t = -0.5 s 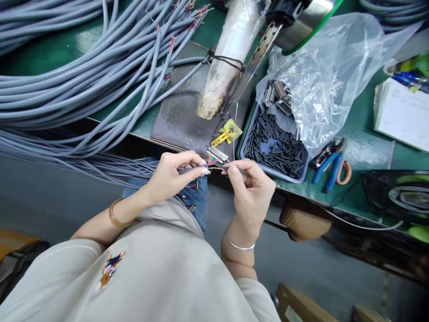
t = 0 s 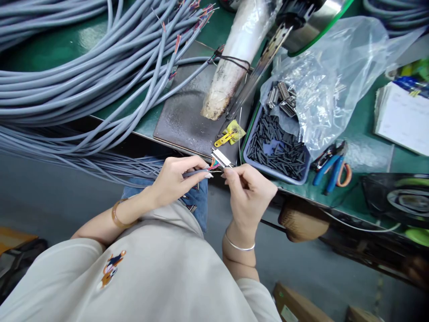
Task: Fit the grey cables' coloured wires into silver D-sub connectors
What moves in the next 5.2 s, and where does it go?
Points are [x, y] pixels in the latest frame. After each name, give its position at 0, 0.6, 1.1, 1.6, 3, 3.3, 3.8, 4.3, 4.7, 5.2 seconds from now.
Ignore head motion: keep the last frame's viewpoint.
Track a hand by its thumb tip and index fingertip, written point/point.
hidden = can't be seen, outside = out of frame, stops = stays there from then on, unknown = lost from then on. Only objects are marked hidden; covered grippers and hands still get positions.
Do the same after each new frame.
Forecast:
grey cable with D-sub connector: [208, 167] [209, 174] [204, 169] [200, 160] [209, 135] [210, 133] [210, 133] [209, 135] stops
thin solder wire: [240, 134] [246, 131] [235, 139] [250, 146] [234, 111] [235, 111] [236, 109] hidden hidden hidden
left hand: [212, 175]/[207, 175] [215, 185]/[216, 187] [212, 176]/[204, 177] [207, 168]/[198, 165] [214, 140]/[201, 140] [217, 140]/[201, 139] [216, 141]/[202, 139] [215, 143]/[202, 140] [218, 141]/[201, 139] [216, 145]/[201, 142]
right hand: [222, 168]/[223, 181] [222, 168]/[221, 156] [227, 164]/[224, 152] [213, 168]/[219, 165] [222, 145]/[225, 149] [223, 144]/[223, 146] [220, 143]/[222, 146] [219, 146]/[223, 150] [218, 144]/[220, 148] [218, 147]/[220, 152]

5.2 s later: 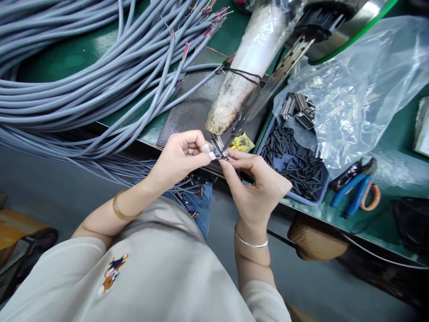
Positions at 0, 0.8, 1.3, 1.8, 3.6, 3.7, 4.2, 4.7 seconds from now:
grey cable with coloured wires: hidden hidden hidden hidden [140, 107] [139, 104] [1, 8] [222, 222]
thin solder wire: hidden hidden hidden hidden [283, 176] [281, 174] [296, 176] [327, 191]
left hand: [220, 160]/[203, 155] [220, 157]/[206, 152] [227, 159]/[207, 153] [223, 158]/[207, 152] [138, 109]/[138, 108] [133, 109]/[134, 110] [3, 37]/[9, 45] [220, 241]/[215, 225]
right hand: [222, 162]/[224, 167] [225, 164]/[227, 163] [228, 166]/[228, 171] [227, 164]/[228, 170] [311, 275]/[279, 230] [288, 243]/[270, 213] [300, 242]/[298, 222] unknown

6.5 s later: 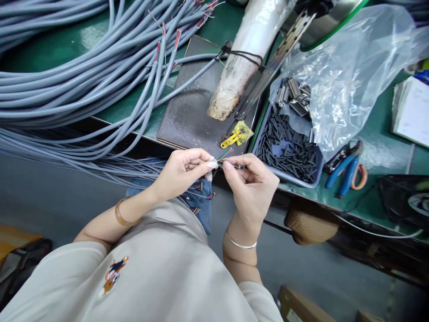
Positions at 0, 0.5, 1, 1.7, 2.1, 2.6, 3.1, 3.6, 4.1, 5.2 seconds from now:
thin solder wire: [248, 134] [237, 135] [238, 136] [241, 137] [240, 136] [239, 136] [241, 137] [240, 138] [240, 139] [245, 144]
left hand: [229, 169]/[214, 171] [224, 174]/[215, 171] [226, 166]/[214, 176] [227, 171]/[214, 174] [226, 173]/[214, 174] [223, 176]/[215, 175] [220, 169]/[214, 172] [220, 174]/[214, 172] [215, 173]/[215, 172] [216, 175]/[215, 177]
right hand: [225, 162]/[222, 165] [221, 163]/[219, 167] [222, 162]/[221, 164] [228, 163]/[227, 166] [221, 165]/[223, 168] [221, 164]/[223, 170] [224, 164]/[225, 170] [224, 164]/[221, 164] [224, 166]/[221, 165] [225, 171]/[221, 167]

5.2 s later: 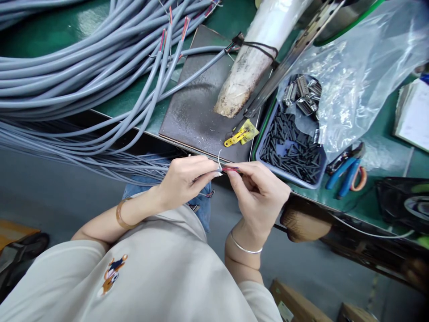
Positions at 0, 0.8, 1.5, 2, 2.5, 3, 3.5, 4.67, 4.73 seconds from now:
grey cable with coloured wires: [216, 169] [210, 172] [208, 171] [210, 163] [208, 160] [205, 159] [203, 160] [201, 210] [200, 216]
thin solder wire: [251, 143] [250, 139] [244, 140] [249, 137] [242, 137] [248, 137] [246, 138] [302, 146] [303, 134]
left hand: [220, 175]/[219, 176] [227, 179]/[228, 170] [222, 174]/[213, 178] [220, 165]/[210, 169] [219, 164]/[208, 167] [216, 159]/[202, 163] [213, 161]/[200, 165] [212, 220]/[213, 230] [214, 231]/[216, 248]
right hand: [229, 170]/[226, 166] [226, 166]/[226, 171] [223, 167]/[222, 173] [242, 162]/[232, 168] [220, 165]/[217, 169] [230, 166]/[227, 155] [225, 165]/[222, 162] [275, 188]/[282, 175] [274, 181]/[281, 162]

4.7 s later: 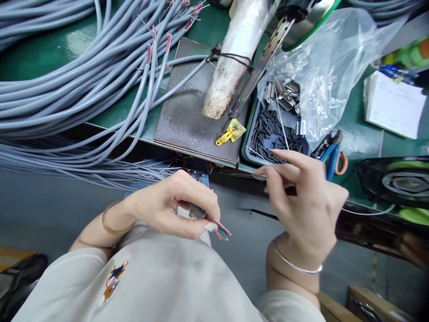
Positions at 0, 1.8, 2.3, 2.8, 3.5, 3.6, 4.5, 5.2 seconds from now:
grey cable with coloured wires: [200, 212] [185, 169] [189, 172] [191, 170] [221, 185] [218, 183] [199, 159] [210, 168]
silver D-sub connector: hidden hidden hidden hidden hidden hidden [295, 136] [225, 173]
clear plastic bag of connectors: [318, 70] [311, 78] [310, 78] [310, 78] [317, 78] stops
thin solder wire: [282, 128] hidden hidden hidden [259, 123] [256, 124] hidden [232, 144]
left hand: [213, 224]/[217, 239] [194, 169]/[185, 172] [198, 173]/[189, 175] [200, 171]/[190, 172] [236, 190]/[227, 191] [230, 186]/[221, 189] [210, 160]/[198, 163] [219, 170]/[213, 173]
right hand: [263, 173]/[267, 155] [367, 5]/[368, 26] unknown

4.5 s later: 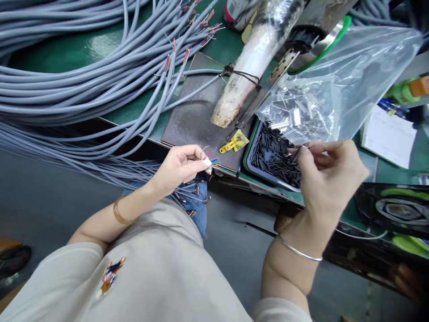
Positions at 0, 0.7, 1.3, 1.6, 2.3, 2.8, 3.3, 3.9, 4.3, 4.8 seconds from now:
grey cable with coloured wires: [204, 163] [214, 172] [209, 160] [208, 157] [215, 150] stops
silver D-sub connector: [296, 152] [228, 179] [228, 165] [236, 153] [231, 152] [233, 149] [230, 150] [230, 147] [227, 149] [225, 148]
left hand: [215, 165]/[203, 167] [222, 176]/[216, 177] [217, 163]/[208, 166] [216, 162]/[208, 163] [222, 153]/[214, 156] [225, 150]/[214, 153] [222, 151]/[213, 155] [223, 150]/[216, 154] [223, 152]/[214, 156] [220, 154]/[214, 158]
right hand: [296, 147]/[307, 152] [227, 169]/[236, 175] [229, 172]/[234, 176] [239, 168]/[242, 167] [232, 164]/[235, 170] [233, 162]/[234, 168] [231, 165]/[234, 173] [230, 160]/[231, 165] stops

